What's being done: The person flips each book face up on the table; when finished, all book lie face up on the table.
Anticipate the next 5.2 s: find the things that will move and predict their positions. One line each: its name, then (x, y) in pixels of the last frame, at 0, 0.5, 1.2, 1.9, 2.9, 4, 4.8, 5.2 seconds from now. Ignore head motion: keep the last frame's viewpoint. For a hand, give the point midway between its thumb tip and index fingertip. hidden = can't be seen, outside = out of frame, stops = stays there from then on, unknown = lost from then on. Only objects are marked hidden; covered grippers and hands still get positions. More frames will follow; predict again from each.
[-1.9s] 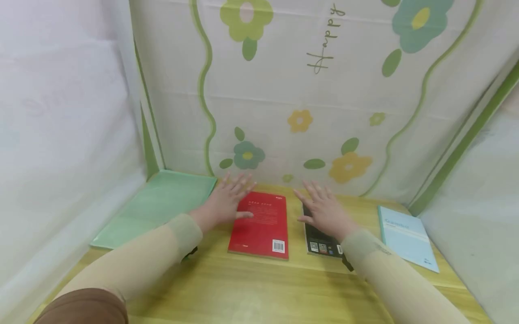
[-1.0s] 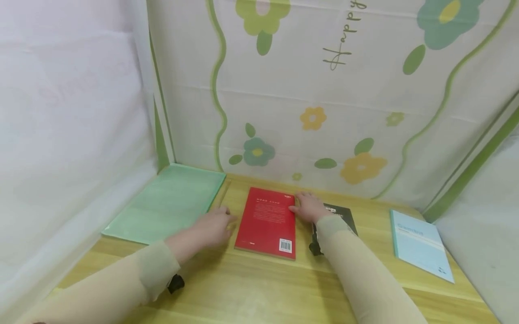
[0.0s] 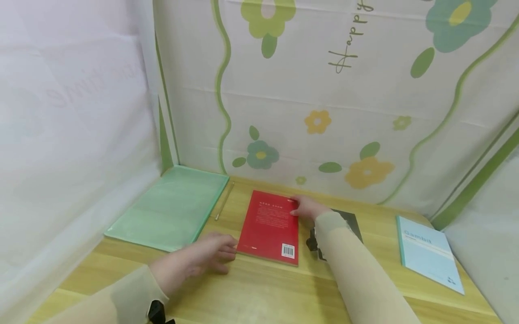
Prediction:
red book: (270, 226) (270, 226) (271, 226) (270, 226) (271, 221) (273, 212) (273, 207) (272, 204)
left hand: (234, 246) (234, 245) (239, 248) (239, 244) (236, 239) (232, 230) stops
right hand: (291, 207) (290, 207) (290, 208) (294, 202) (301, 194) (307, 185) (305, 179) (305, 175)

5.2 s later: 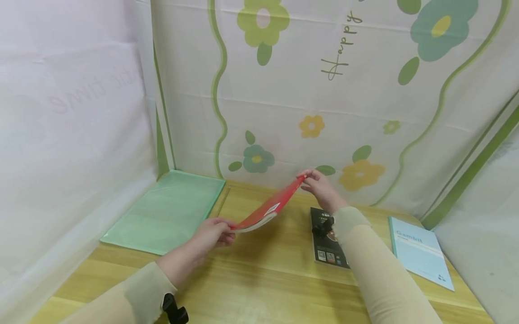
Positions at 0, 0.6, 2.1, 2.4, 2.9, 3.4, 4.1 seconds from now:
red book: (269, 206) (271, 203) (269, 207) (270, 212) (269, 216) (265, 221) (263, 226)
left hand: (232, 230) (237, 231) (251, 242) (259, 255) (270, 265) (273, 268) (282, 267)
right hand: (300, 178) (303, 175) (300, 171) (298, 170) (288, 172) (278, 176) (265, 182)

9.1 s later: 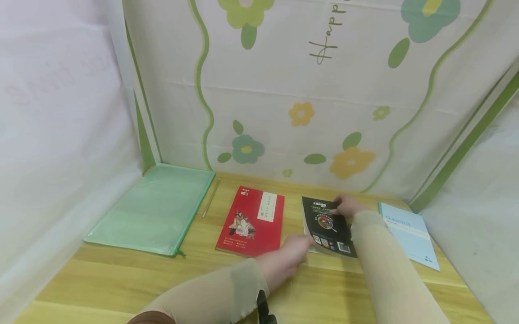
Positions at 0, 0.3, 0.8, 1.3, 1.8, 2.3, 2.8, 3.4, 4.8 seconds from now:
left hand: (318, 246) (316, 240) (314, 241) (314, 242) (314, 246) (314, 245) (312, 246) (306, 246) (303, 241)
right hand: (333, 210) (334, 209) (334, 210) (333, 210) (337, 212) (337, 212) (341, 206) (342, 199) (345, 185)

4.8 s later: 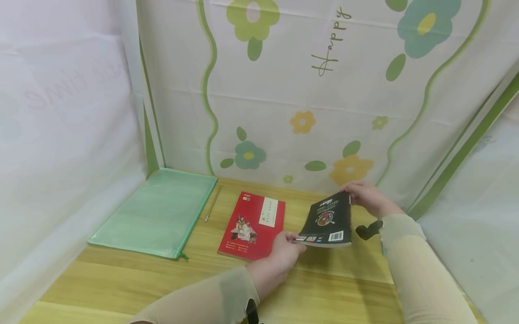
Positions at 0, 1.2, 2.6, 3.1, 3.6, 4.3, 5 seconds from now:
black book with illustrated cover: (327, 221) (327, 220) (325, 217) (324, 217) (323, 219) (320, 223) (319, 228)
left hand: (304, 245) (310, 250) (311, 249) (311, 251) (311, 252) (315, 258) (322, 267)
right hand: (344, 191) (343, 189) (341, 185) (339, 187) (340, 188) (338, 189) (331, 190)

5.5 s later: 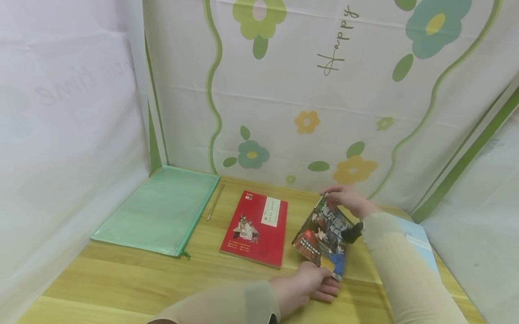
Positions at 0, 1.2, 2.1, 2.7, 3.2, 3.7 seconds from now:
left hand: (335, 279) (344, 277) (344, 280) (342, 276) (335, 278) (286, 253)
right hand: (325, 196) (306, 204) (301, 207) (301, 210) (312, 205) (312, 235)

